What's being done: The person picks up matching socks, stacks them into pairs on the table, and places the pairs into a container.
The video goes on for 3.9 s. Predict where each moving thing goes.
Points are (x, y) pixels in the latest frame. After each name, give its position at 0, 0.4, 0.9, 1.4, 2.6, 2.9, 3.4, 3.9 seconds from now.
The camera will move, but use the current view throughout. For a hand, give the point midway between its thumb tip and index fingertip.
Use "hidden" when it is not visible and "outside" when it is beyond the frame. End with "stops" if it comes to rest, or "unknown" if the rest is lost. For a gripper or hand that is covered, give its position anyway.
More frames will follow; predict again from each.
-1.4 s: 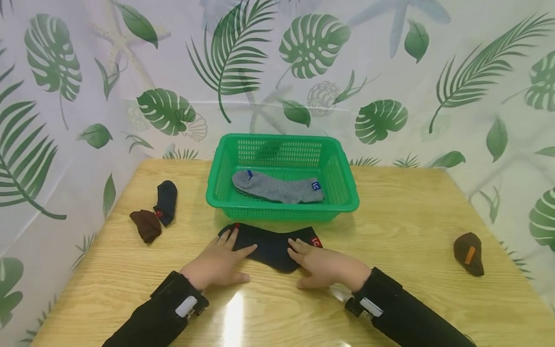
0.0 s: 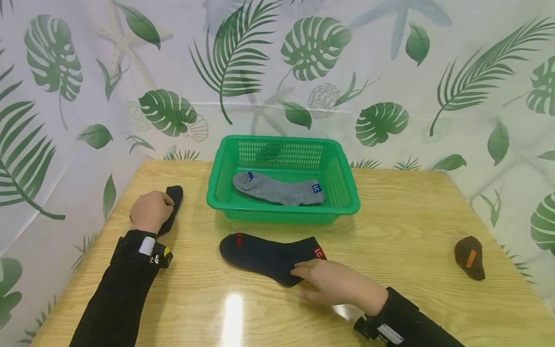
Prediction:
navy sock with red marks: (173, 204) (188, 199) (252, 228) (260, 244) (279, 239) (272, 248) (273, 256) (269, 256)
left hand: (190, 203) (199, 192) (256, 214) (264, 229) (263, 238) (256, 233) (250, 250) (241, 263)
right hand: (303, 276) (299, 273) (272, 247) (287, 246) (331, 220) (328, 238) (317, 260) (315, 268)

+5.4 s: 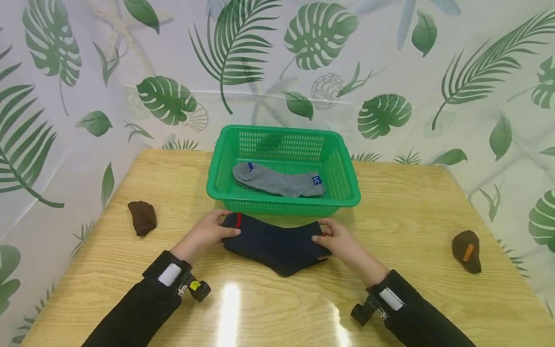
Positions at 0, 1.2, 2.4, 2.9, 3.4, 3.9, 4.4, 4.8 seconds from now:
navy sock with red marks: (279, 266) hidden hidden hidden hidden (275, 247) (283, 219) (286, 171)
navy sock with red marks: (275, 244) (275, 246) (270, 242) (274, 246) (272, 246) (273, 241) (281, 214) (283, 167)
left hand: (248, 218) (269, 242) (287, 275) (261, 227) (241, 225) (238, 222) (242, 200) (249, 154)
right hand: (320, 224) (314, 232) (308, 233) (316, 235) (319, 238) (324, 233) (336, 205) (331, 162)

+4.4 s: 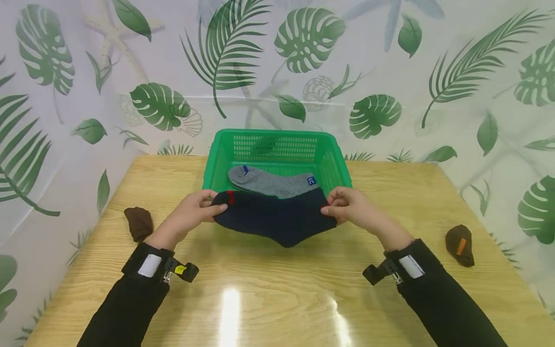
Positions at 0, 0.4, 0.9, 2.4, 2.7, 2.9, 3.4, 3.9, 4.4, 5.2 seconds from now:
navy sock with red marks: (277, 219) (277, 172) (276, 180) hidden hidden hidden hidden hidden hidden hidden
navy sock with red marks: (276, 215) (277, 169) (275, 178) (274, 186) stops
brown sock with orange marks: (138, 223) (138, 223) (138, 223) (138, 223) (138, 223) (138, 223) (139, 216) (205, 249) (266, 252) (273, 239)
left hand: (238, 202) (243, 157) (254, 162) (266, 189) (268, 170) (250, 167) (181, 224) (225, 246) (283, 243) (268, 222)
right hand: (330, 204) (324, 162) (317, 169) unknown

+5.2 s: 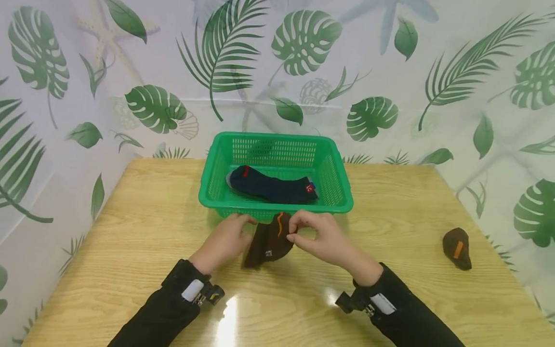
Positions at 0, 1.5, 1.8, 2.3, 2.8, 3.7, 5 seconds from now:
brown sock with orange marks: (271, 242) (276, 252) (275, 244) (274, 242) (271, 255) stops
left hand: (266, 225) (269, 245) (248, 245) (233, 240) (240, 230) (275, 264) (264, 263)
right hand: (297, 230) (287, 295) (314, 266) (324, 241) (321, 235) (287, 265) (305, 257)

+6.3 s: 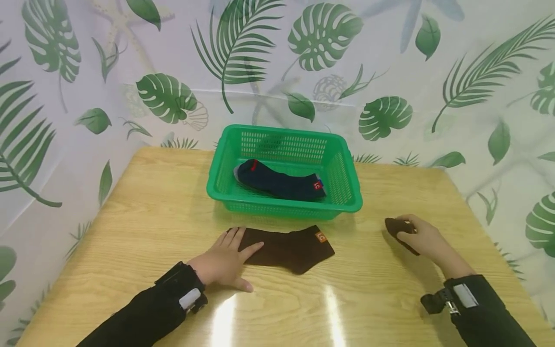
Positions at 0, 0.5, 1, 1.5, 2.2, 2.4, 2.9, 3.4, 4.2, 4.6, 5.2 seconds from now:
brown sock with orange marks: (401, 232) (321, 235) (294, 239) (291, 242) (283, 241) (280, 245) stops
left hand: (268, 257) (304, 231) (298, 225) (289, 204) (243, 228) (240, 233) (242, 239) (248, 232) (291, 259) (286, 262) (273, 235)
right hand: (394, 224) (321, 224) (300, 226) (296, 250) (331, 220) (327, 221) (327, 225) (323, 227) (289, 255) (295, 255) (300, 239)

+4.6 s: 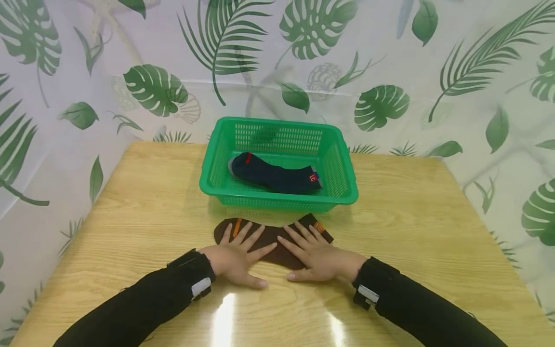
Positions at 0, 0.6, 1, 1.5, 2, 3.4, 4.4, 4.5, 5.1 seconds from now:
brown sock with orange marks: hidden hidden hidden hidden (277, 250) (279, 204) (282, 168) (282, 167) (283, 178)
brown sock with orange marks: (273, 241) (273, 241) (273, 241) (273, 241) (275, 242) (277, 191) (278, 166) (278, 165) (278, 177)
left hand: (282, 256) (268, 230) (264, 232) (260, 227) (240, 231) (236, 170) (244, 147) (243, 147) (249, 155)
right hand: (290, 249) (296, 232) (298, 233) (304, 231) (328, 231) (335, 177) (319, 158) (319, 158) (326, 174)

